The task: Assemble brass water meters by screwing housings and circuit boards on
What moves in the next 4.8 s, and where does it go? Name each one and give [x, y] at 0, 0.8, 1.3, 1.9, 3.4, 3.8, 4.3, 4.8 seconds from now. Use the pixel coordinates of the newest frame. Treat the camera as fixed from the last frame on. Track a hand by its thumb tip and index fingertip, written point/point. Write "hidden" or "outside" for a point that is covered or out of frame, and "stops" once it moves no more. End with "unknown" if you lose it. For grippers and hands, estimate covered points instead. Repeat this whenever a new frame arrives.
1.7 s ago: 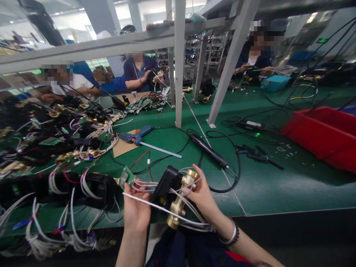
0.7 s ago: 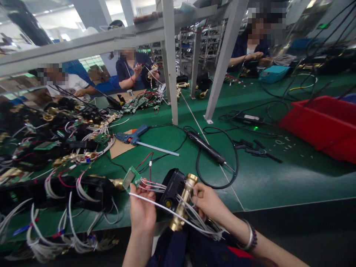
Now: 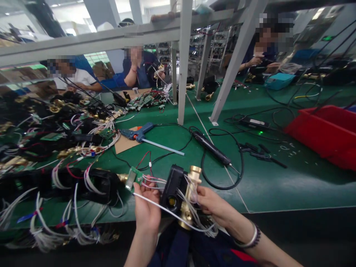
brass water meter with black housing: [183, 194] [249, 199] [214, 202] [182, 205] [186, 189] stops
small green circuit board: [135, 179] [199, 215] [176, 172] [176, 161] stops
left hand: [138, 182]/[144, 179] [198, 223]/[204, 193] [169, 171]/[175, 171] [167, 162]/[176, 163] [184, 210]/[175, 182] [183, 209]/[175, 183] [185, 210]/[175, 183] [183, 207]/[175, 182]
right hand: [186, 194]/[186, 194] [243, 177]/[238, 182] unknown

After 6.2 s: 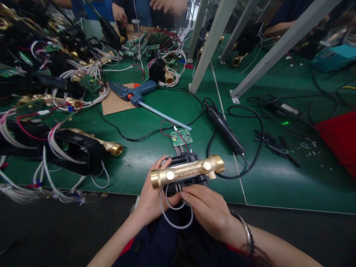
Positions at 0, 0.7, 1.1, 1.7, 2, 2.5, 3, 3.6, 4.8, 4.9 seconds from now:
brass water meter with black housing: [187, 172] [185, 174] [186, 174] [193, 178] [191, 176] [189, 173] [180, 171] [191, 173] stops
left hand: [181, 191]/[172, 161] [179, 187]/[172, 160] [178, 188]/[172, 160] [181, 194]/[178, 162] [180, 193]/[177, 159] [183, 187]/[177, 159] [180, 181]/[172, 155] [183, 197]/[175, 160] [182, 193]/[179, 167] [184, 193]/[179, 166]
right hand: [191, 201]/[179, 197] [212, 181]/[200, 187] [182, 146]/[173, 134] [180, 146]/[173, 135] [187, 143]/[181, 130] [270, 155]/[264, 152] [297, 156]/[289, 153] [195, 205]/[189, 205] [180, 198]/[183, 216] [180, 195]/[181, 214]

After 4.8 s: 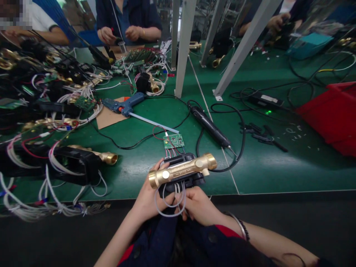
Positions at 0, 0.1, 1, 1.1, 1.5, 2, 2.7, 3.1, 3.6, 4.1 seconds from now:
brass water meter with black housing: [182, 172] [182, 172] [183, 173] [183, 173] [184, 172] [178, 173] [174, 173] [176, 173] [183, 172] [183, 172]
small black plastic strip: hidden hidden hidden hidden hidden hidden [261, 133] [255, 146] [216, 165] [177, 185]
left hand: [175, 191]/[170, 167] [175, 191]/[171, 167] [176, 189]/[171, 165] [177, 189]/[171, 165] [178, 188]/[170, 165] [177, 185]/[168, 164] [176, 181]/[167, 161] [177, 182]/[167, 162] [176, 186]/[165, 166] [179, 188]/[164, 182]
right hand: [170, 195]/[177, 212] [171, 192]/[175, 211] [186, 193]/[176, 193] [187, 195]/[177, 195] [187, 198]/[181, 196] [192, 204]/[184, 203] [265, 135]/[259, 134] [264, 144]/[259, 148] [182, 202]/[175, 198] [187, 195]/[177, 190]

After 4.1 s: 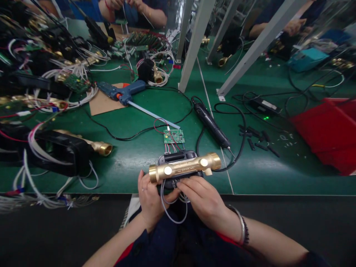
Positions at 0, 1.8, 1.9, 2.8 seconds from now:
brass water meter with black housing: [184, 169] hidden [174, 170] [183, 168]
right hand: [187, 194]/[176, 187] [281, 142]/[283, 142] [285, 146]/[282, 146] [188, 190]/[180, 182]

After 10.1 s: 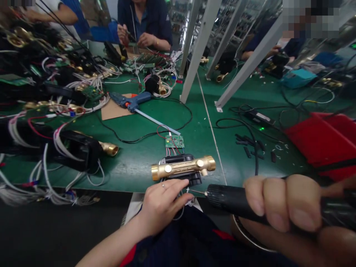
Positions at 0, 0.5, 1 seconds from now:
black electric screwdriver: [273, 204] [240, 195] [233, 180]
left hand: [189, 195]/[188, 184] [181, 195]/[174, 189] [161, 182]/[158, 185]
right hand: [343, 237]/outside [238, 207]/[272, 170] [238, 185]/[270, 157]

